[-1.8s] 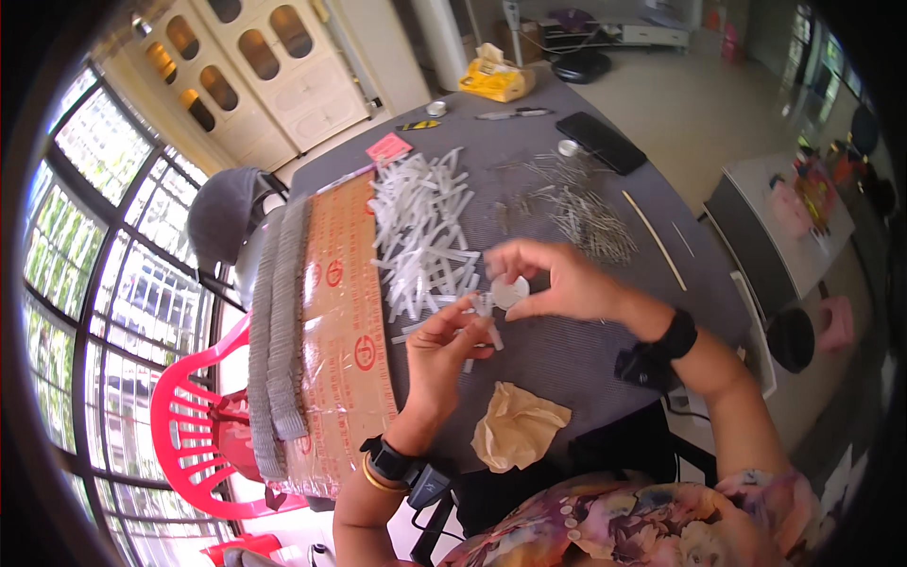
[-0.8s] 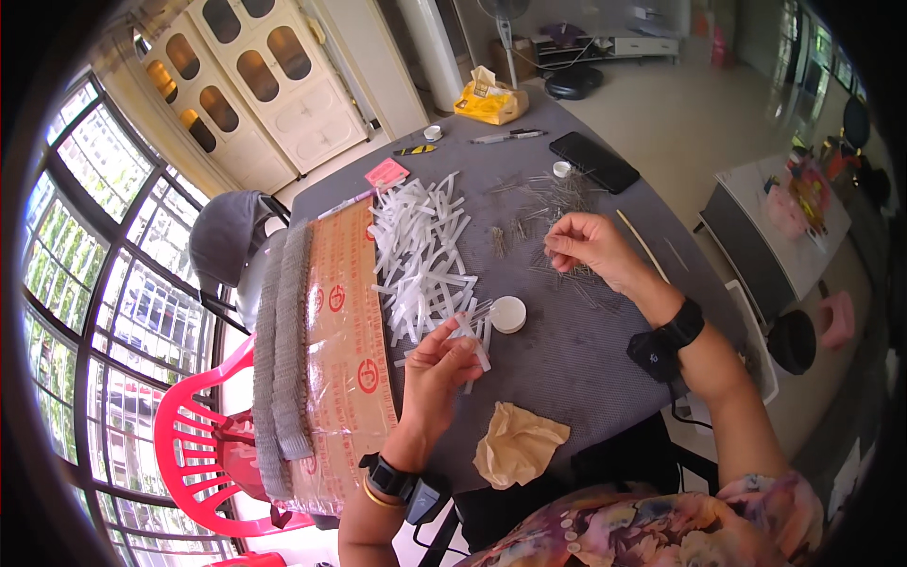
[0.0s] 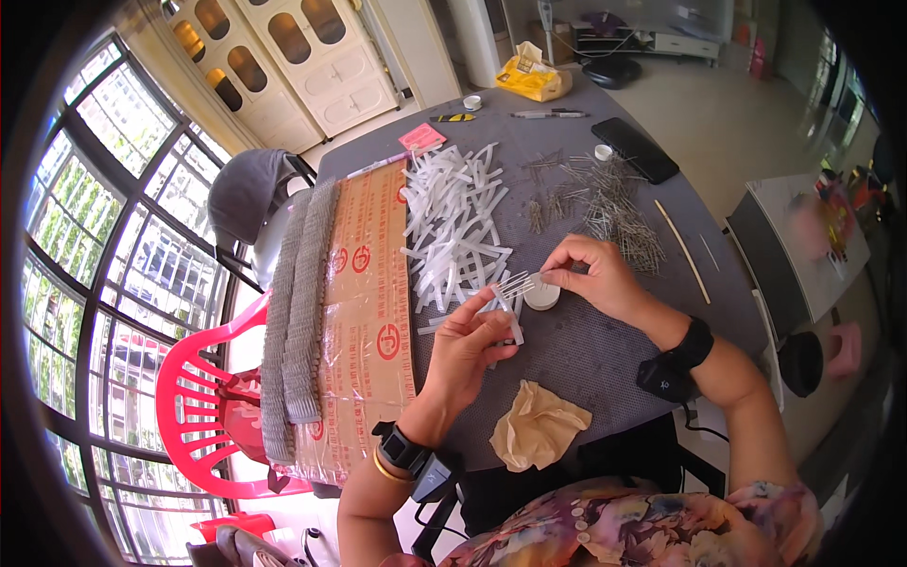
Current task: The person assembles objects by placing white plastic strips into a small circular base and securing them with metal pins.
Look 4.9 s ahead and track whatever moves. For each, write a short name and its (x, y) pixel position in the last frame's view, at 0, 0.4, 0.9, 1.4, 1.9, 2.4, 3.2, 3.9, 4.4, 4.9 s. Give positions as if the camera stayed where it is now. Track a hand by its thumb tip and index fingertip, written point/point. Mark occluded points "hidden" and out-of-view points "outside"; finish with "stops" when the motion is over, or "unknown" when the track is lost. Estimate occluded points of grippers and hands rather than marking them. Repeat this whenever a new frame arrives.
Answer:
thin metal pin: (533, 278) (526, 297) (525, 295) (524, 299) hidden hidden hidden hidden hidden hidden
thin metal pin: hidden hidden hidden hidden hidden (582, 254) (537, 286) (532, 297) (529, 303) (523, 303)
right hand: (546, 275)/(552, 270) (538, 296)/(544, 296) (537, 292)/(542, 291) (536, 297)/(542, 298) (597, 271)/(602, 246) (605, 263)/(604, 261) (545, 285)/(552, 276) (541, 293)/(548, 292) (539, 299)/(547, 298) (536, 305)/(546, 304)

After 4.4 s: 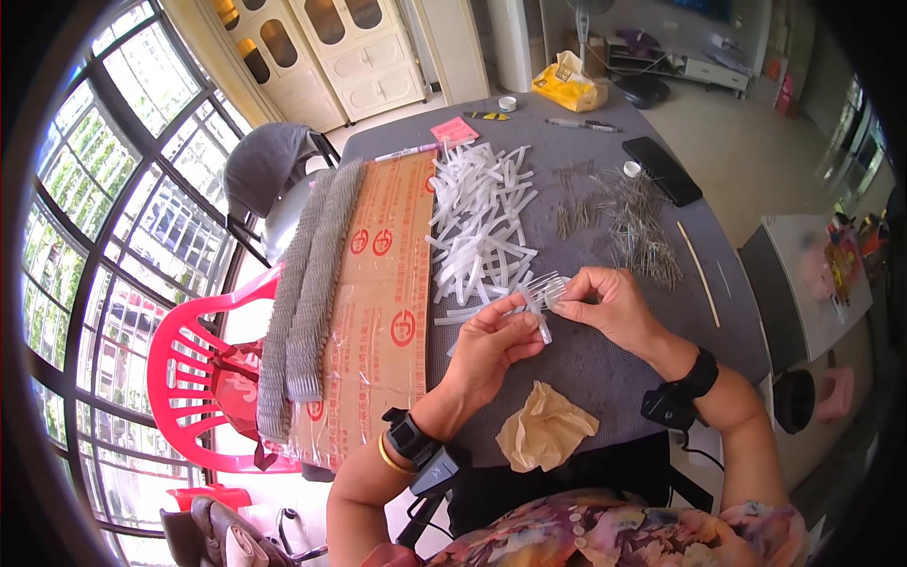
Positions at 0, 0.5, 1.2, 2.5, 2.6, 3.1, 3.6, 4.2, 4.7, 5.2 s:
thin metal pin: hidden hidden hidden (581, 268) (578, 270) (597, 252) (559, 291) (561, 294) (548, 301) hidden
left hand: (527, 316)/(526, 293) (524, 312)/(523, 297) (523, 314)/(522, 295) (508, 312)/(505, 293) (506, 310)/(503, 290) (515, 312)/(508, 288) (518, 311)/(519, 293) (523, 312)/(523, 288) (525, 313)/(524, 291) (527, 315)/(526, 296)
right hand: (561, 302)/(568, 302) (558, 307)/(567, 308) (652, 316)/(646, 279) (591, 271)/(593, 265) (587, 272)/(589, 267) (593, 255)/(592, 252) (566, 291)/(575, 285) (571, 289)/(572, 289) (562, 299)/(567, 299) (568, 299)/(572, 278)

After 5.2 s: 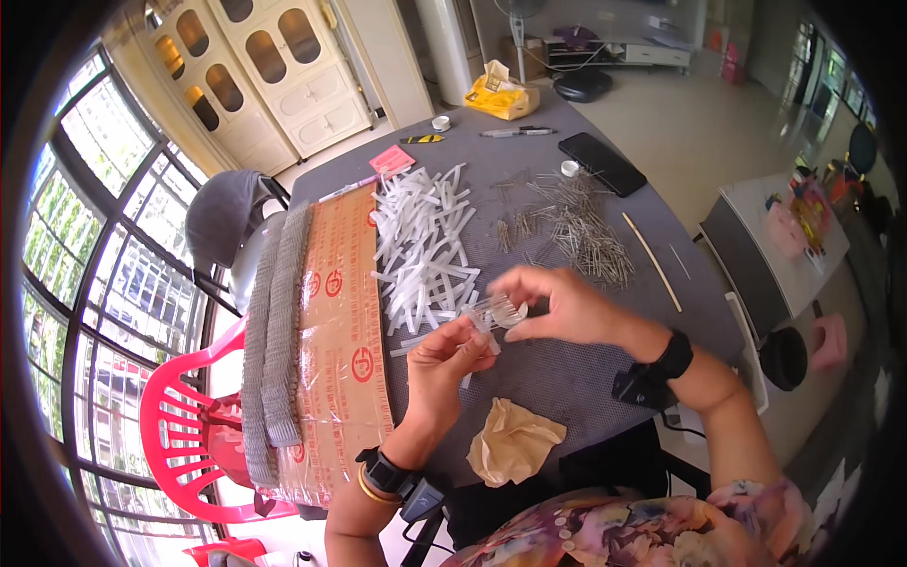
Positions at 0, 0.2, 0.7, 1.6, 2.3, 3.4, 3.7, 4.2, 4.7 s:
white plastic strip with pins: (483, 320) (478, 312) (473, 318) (481, 305) (471, 305) (479, 311) (480, 311) (477, 317) (471, 309)
thin metal pin: hidden hidden (538, 296) (543, 284) (537, 263) (496, 320) (494, 318) (491, 323) hidden
left hand: (479, 336)/(476, 317) (473, 331)/(467, 309) (466, 335)/(461, 314) (470, 328)/(465, 305) (467, 329)/(459, 303) (477, 334)/(471, 314) (478, 334)/(472, 314) (474, 332)/(471, 326) (467, 326)/(463, 314)
right hand: (516, 314)/(518, 293) (578, 278)/(578, 265) (555, 284)/(548, 278) (562, 278)/(564, 271) (537, 270)/(535, 264) (509, 315)/(514, 311) (508, 317)/(513, 315) (503, 321)/(511, 320) (558, 266)/(561, 252)

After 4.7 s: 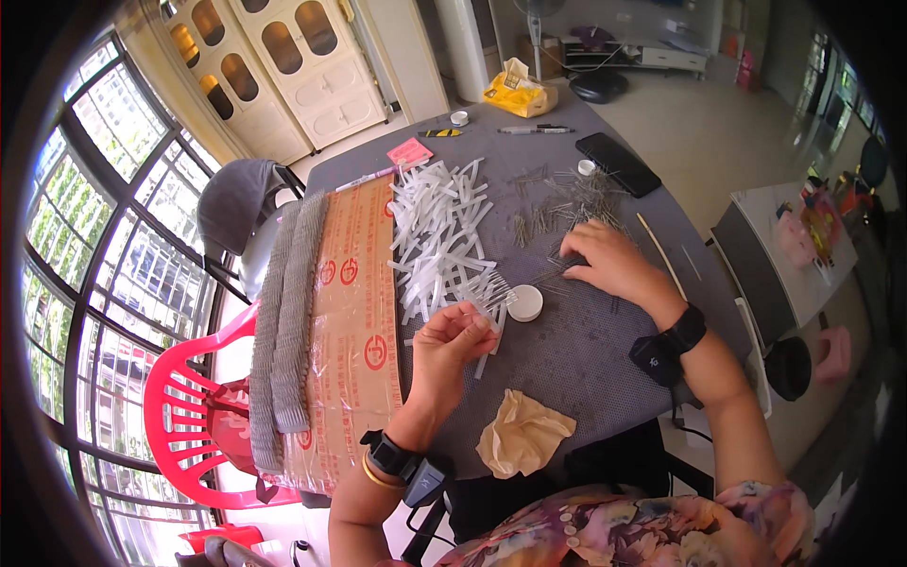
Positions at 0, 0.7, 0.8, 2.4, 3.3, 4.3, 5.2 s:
thin metal pin: (553, 274) (549, 275) (548, 279) (509, 310) (509, 313) hidden hidden
thin metal pin: hidden hidden hidden hidden hidden (550, 274) (525, 294)
right hand: (570, 262)/(572, 248) (561, 267)/(558, 257) (560, 269)/(557, 260) (519, 306)/(525, 306) (515, 311)/(521, 309) (558, 272)/(563, 268) (530, 288)/(537, 282)

